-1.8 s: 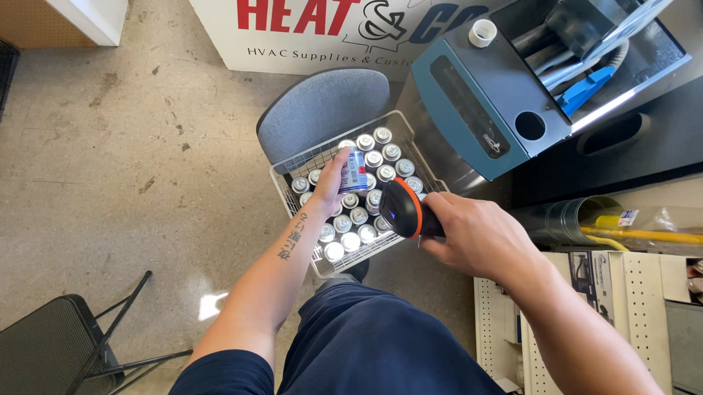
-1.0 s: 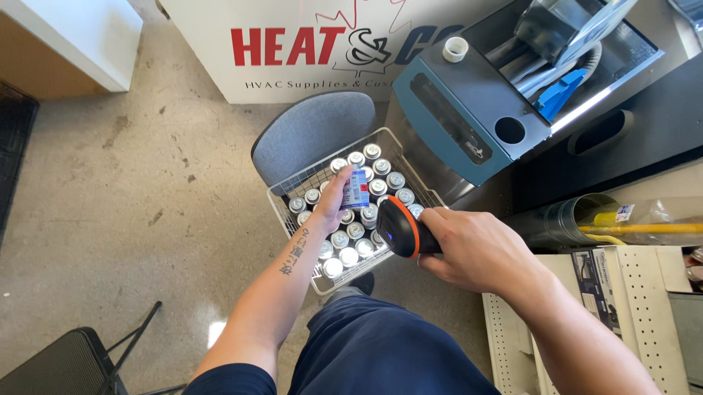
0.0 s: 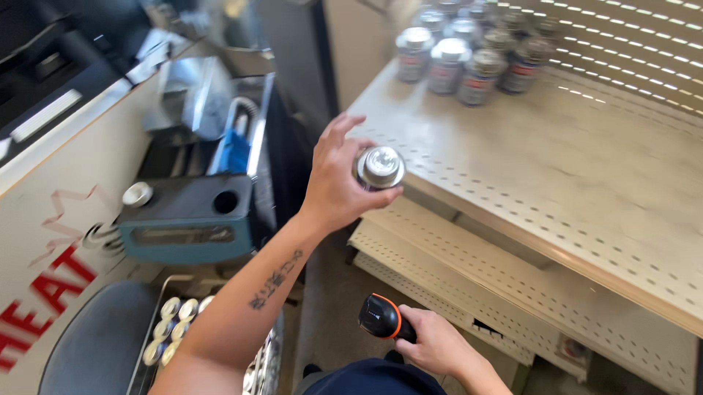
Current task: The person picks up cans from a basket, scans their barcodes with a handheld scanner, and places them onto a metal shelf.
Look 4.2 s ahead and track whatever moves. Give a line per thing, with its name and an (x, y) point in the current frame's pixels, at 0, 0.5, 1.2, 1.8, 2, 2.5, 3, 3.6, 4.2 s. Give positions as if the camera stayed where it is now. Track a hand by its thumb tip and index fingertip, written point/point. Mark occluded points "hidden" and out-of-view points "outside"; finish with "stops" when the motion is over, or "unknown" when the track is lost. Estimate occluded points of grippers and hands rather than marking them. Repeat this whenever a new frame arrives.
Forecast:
black and orange barcode scanner: (382, 317) (457, 322) (454, 323) (355, 317) (300, 337) (271, 370) (249, 356) (114, 393) (127, 386)
small metal can with blue label: (380, 169) (533, 98) (528, 85) hidden hidden hidden hidden hidden hidden
small metal can with blue label: (213, 356) (213, 356) (213, 356) (213, 356) (213, 356) (214, 353) (183, 369) (118, 386) (141, 380)
left hand: (394, 189)/(372, 150) (531, 113)/(513, 83) (526, 104)/(506, 66) (273, 295)/(260, 288) (241, 348)/(231, 361) (230, 351)/(208, 361) (198, 365)/(183, 373) (96, 377)/(125, 368) (119, 370)/(153, 359)
right hand: (403, 345)/(398, 334) (471, 352)/(467, 343) (464, 351)/(459, 339) (362, 338)/(348, 309) (308, 354)/(303, 342) (271, 387)/(276, 379) (253, 374)/(252, 360) (140, 387)/(125, 381) (158, 375)/(139, 368)

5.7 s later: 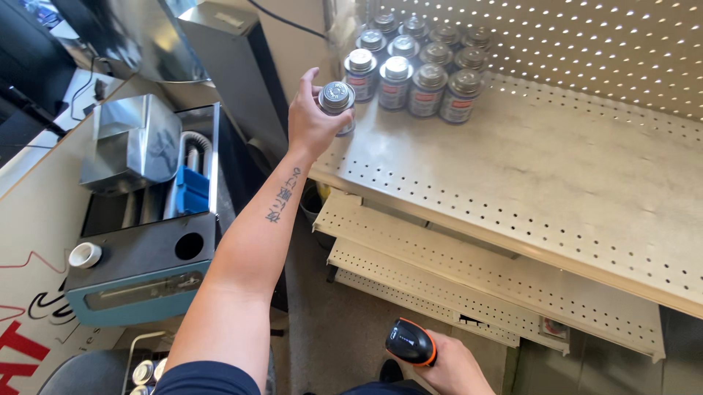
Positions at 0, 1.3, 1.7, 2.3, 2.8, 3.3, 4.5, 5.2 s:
black and orange barcode scanner: (411, 342) (325, 364) outside outside outside outside (293, 343) (425, 342)
small metal can with blue label: (337, 106) hidden hidden hidden hidden hidden (334, 88) (334, 88)
small metal can with blue label: outside outside outside outside outside outside (170, 287) (376, 106)
left hand: (350, 112)/(317, 71) (210, 331)/(205, 322) outside outside outside outside (184, 283)/(162, 270) (386, 116)/(369, 71)
right hand: (413, 360)/(407, 347) (331, 388)/(321, 369) outside outside outside outside (294, 364)/(285, 335) (424, 359)/(419, 345)

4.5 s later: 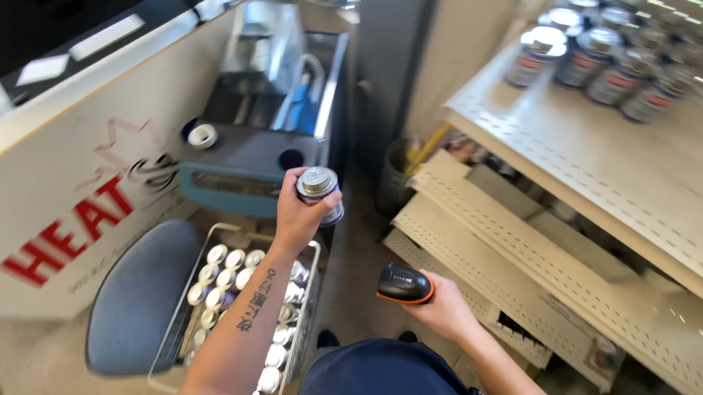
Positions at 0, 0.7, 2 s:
black and orange barcode scanner: (404, 285) (518, 334) (519, 331)
small metal can with blue label: (321, 194) (576, 84) (567, 80)
left hand: (340, 195)/(318, 177) (583, 99)/(591, 43) (546, 84)/(523, 53)
right hand: (402, 304)/(398, 276) (514, 349)/(510, 335) (519, 347)/(520, 339)

